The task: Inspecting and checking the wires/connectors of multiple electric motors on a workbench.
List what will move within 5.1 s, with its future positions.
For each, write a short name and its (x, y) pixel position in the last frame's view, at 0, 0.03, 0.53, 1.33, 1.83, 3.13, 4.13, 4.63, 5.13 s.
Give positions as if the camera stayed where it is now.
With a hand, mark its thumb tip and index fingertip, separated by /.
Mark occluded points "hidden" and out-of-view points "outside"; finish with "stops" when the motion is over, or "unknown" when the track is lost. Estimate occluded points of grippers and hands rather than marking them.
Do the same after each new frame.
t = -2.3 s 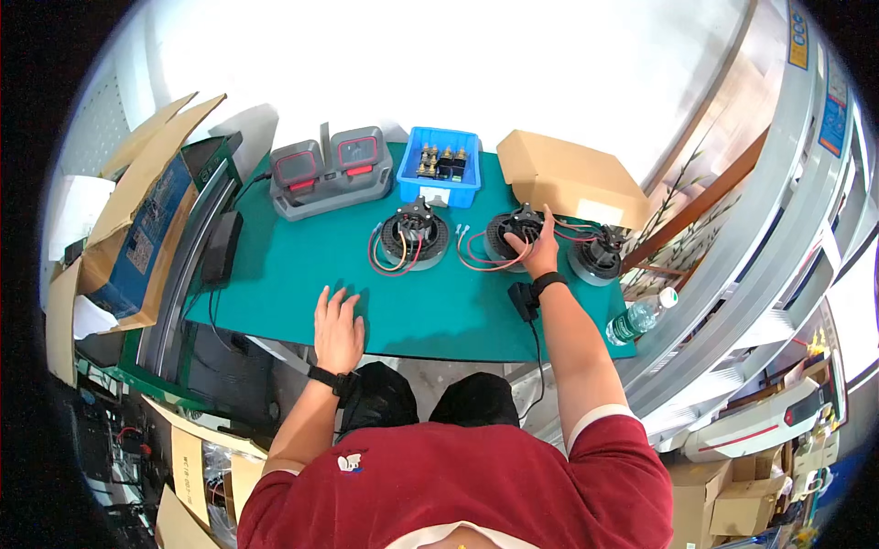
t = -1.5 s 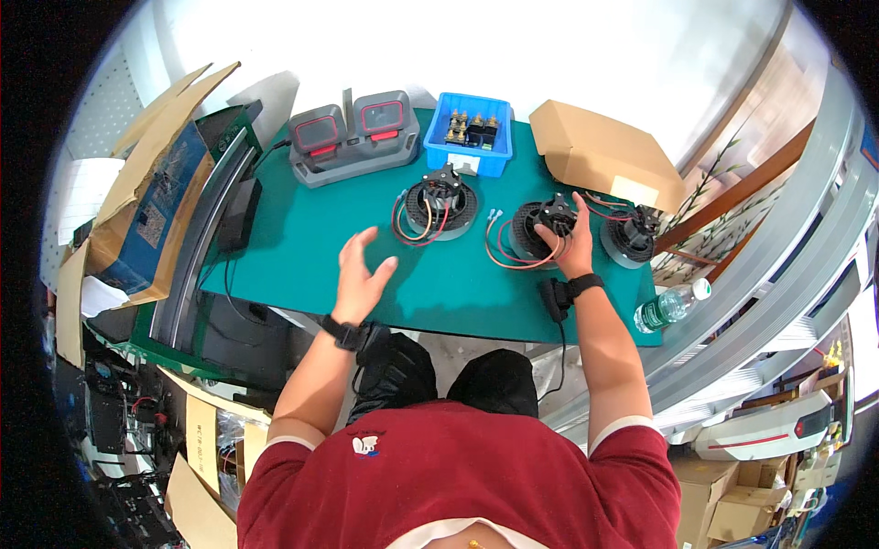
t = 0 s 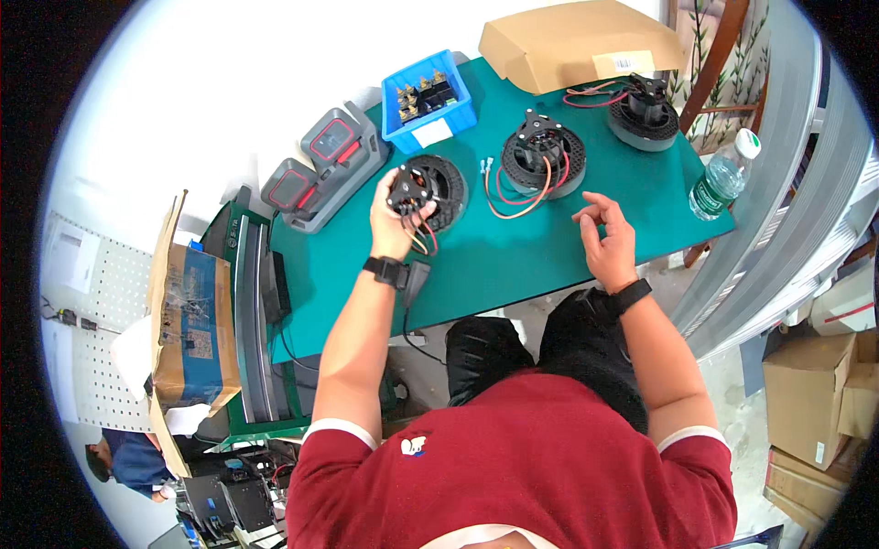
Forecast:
black electric motor with wires: (426, 192) (427, 193) (438, 265) (462, 281) (452, 271) (298, 277) stops
left hand: (419, 195)/(402, 168) (422, 200)/(404, 172) (457, 298)/(394, 241) (473, 314)/(449, 264) (460, 292)/(417, 249) (300, 272)/(278, 262) (496, 179)/(475, 141) (554, 166)/(525, 122) (546, 154)/(531, 124)
right hand: (584, 217)/(585, 196) (585, 217)/(586, 196) (517, 281)/(516, 244) (499, 294)/(495, 279) (499, 290)/(495, 267) (578, 216)/(577, 206) (574, 222)/(574, 214) (569, 225)/(594, 181) (565, 225)/(589, 181)

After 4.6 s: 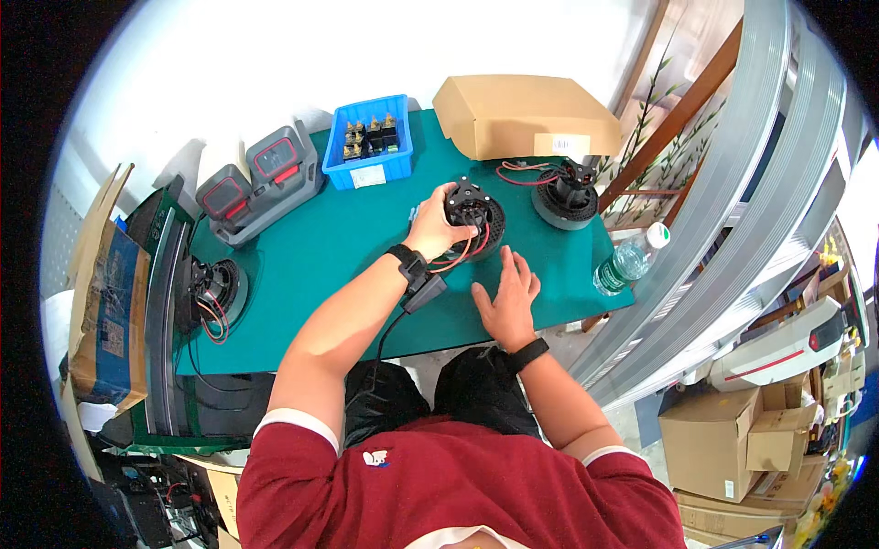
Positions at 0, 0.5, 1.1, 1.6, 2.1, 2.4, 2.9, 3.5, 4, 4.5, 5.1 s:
black electric motor with wires: (470, 217) (471, 217) (428, 271) (372, 307) (359, 310) (370, 301) (362, 302) (335, 281) (319, 269) (303, 269) (284, 264)
left hand: (474, 232)/(456, 186) (469, 219)/(462, 189) (426, 300)/(406, 245) (374, 344)/(353, 293) (362, 341)/(338, 290) (344, 342)/(305, 286) (332, 338)/(330, 306) (293, 363)/(302, 359) (277, 333)/(287, 324) (267, 364)/(269, 351) (245, 378)/(246, 367)
right hand: (478, 288)/(508, 252) (474, 288)/(503, 251) (458, 305)/(460, 280) (409, 330)/(404, 300) (398, 327)/(388, 310) (409, 319)/(390, 320) (407, 318)/(393, 318) (369, 289)/(362, 302) (360, 271)/(345, 284) (343, 266)/(337, 281) (319, 253)/(317, 276)

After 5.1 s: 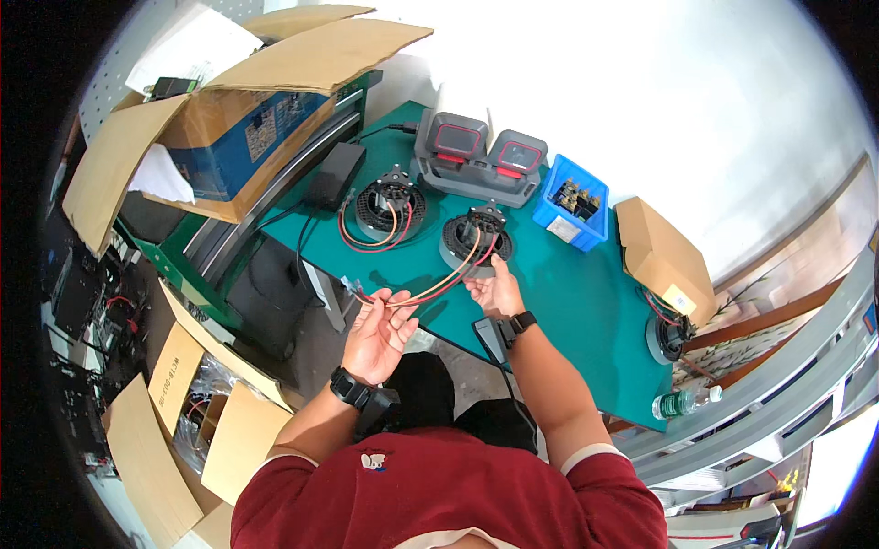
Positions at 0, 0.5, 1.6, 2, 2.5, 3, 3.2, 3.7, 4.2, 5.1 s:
black electric motor with wires: (669, 338) (669, 338) (669, 338) (665, 336) (662, 333) (659, 335) (656, 330) (599, 335) (571, 351) (560, 326)
left hand: (374, 301)/(387, 293) (365, 299)/(377, 293) (435, 305)/(454, 310) (507, 314)/(517, 324) (506, 321)/(513, 328) (504, 325)/(513, 330) (508, 328)/(513, 330) (544, 371)/(551, 326) (525, 357)/(528, 320) (520, 327)/(528, 306)
right hand: (497, 253)/(474, 266) (492, 264)/(473, 277) (648, 357)/(655, 353) (658, 341)/(680, 351) (659, 328)/(679, 338) (658, 332)/(667, 334) (647, 328)/(660, 327) (579, 352)/(617, 327) (550, 371)/(591, 343) (582, 356)/(603, 329)

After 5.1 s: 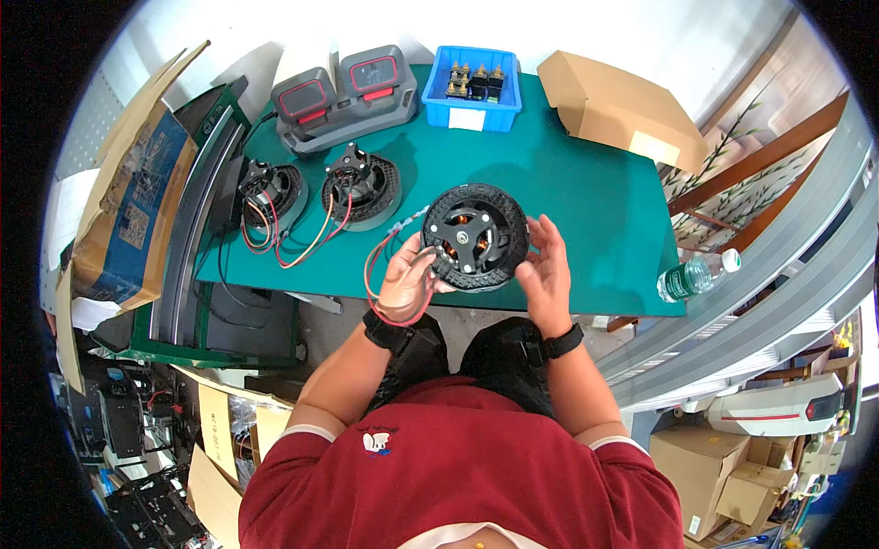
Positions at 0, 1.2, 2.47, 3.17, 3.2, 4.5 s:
left hand: (431, 255)/(436, 227) (434, 246)/(440, 242) (435, 242)/(444, 246) (436, 249)/(445, 235) (436, 249)/(443, 233) (441, 268)/(436, 230)
right hand: (517, 263)/(537, 219) (524, 251)/(514, 254) (526, 239)/(516, 263) (526, 243)/(514, 256) (527, 244)/(513, 254) (513, 269)/(514, 238)

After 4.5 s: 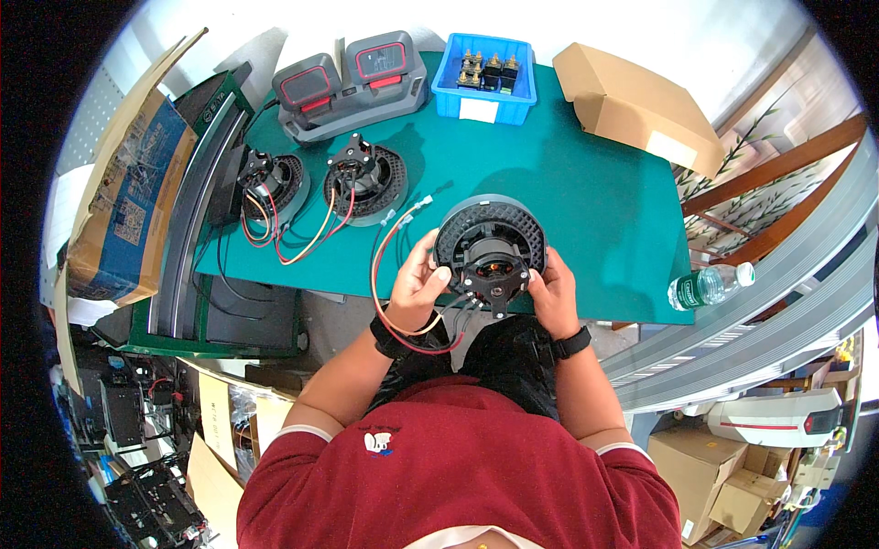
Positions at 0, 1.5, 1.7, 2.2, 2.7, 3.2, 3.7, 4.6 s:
black electric motor with wires: (490, 254) (491, 244) (491, 244) (492, 244) (493, 240) (507, 231) (513, 223) (616, 195)
left hand: (448, 268)/(445, 227) (448, 256)/(452, 239) (448, 253)/(449, 239) (449, 248)/(457, 240) (456, 250)/(457, 238) (457, 248)/(463, 229) (429, 250)/(434, 220) (388, 225)/(429, 212)
right hand: (523, 271)/(526, 238) (548, 250)/(526, 249) (544, 251)/(527, 248) (541, 248)/(528, 256) (538, 243)/(525, 245) (549, 236)/(536, 239) (552, 234)/(543, 238) (639, 215)/(626, 219)

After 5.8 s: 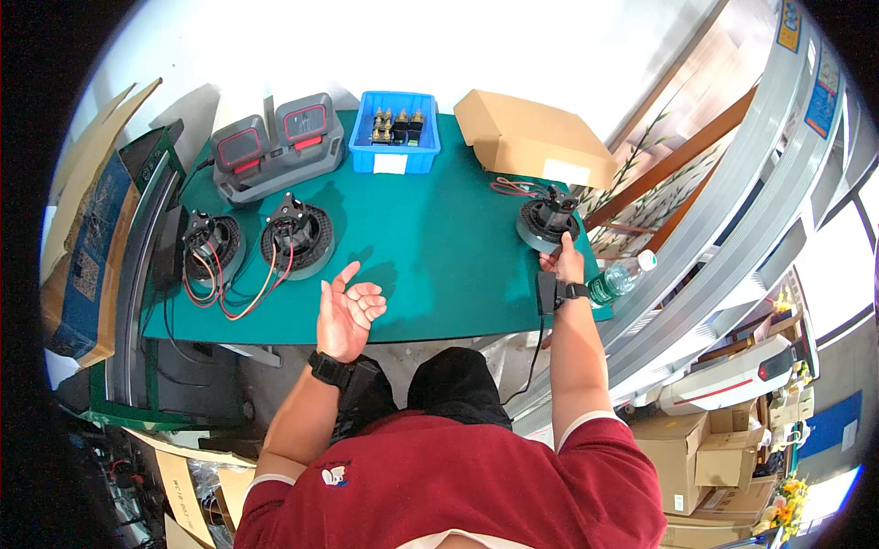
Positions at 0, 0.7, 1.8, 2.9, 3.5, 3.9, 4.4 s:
black electric motor with wires: (297, 237) (297, 237) (297, 237) (311, 234) (390, 255) (395, 285) (394, 282)
left hand: (323, 278)/(360, 264) (332, 280)/(369, 267) (285, 294)/(277, 279) (289, 259)/(289, 251) (352, 273)/(344, 241) (354, 305)/(344, 265) (358, 312)/(349, 274)
right hand: (572, 231)/(555, 242) (570, 235)/(560, 255) (385, 249)/(393, 224) (346, 234)/(351, 212) (421, 265)/(438, 220) (424, 293)/(438, 248) (426, 290)/(434, 253)

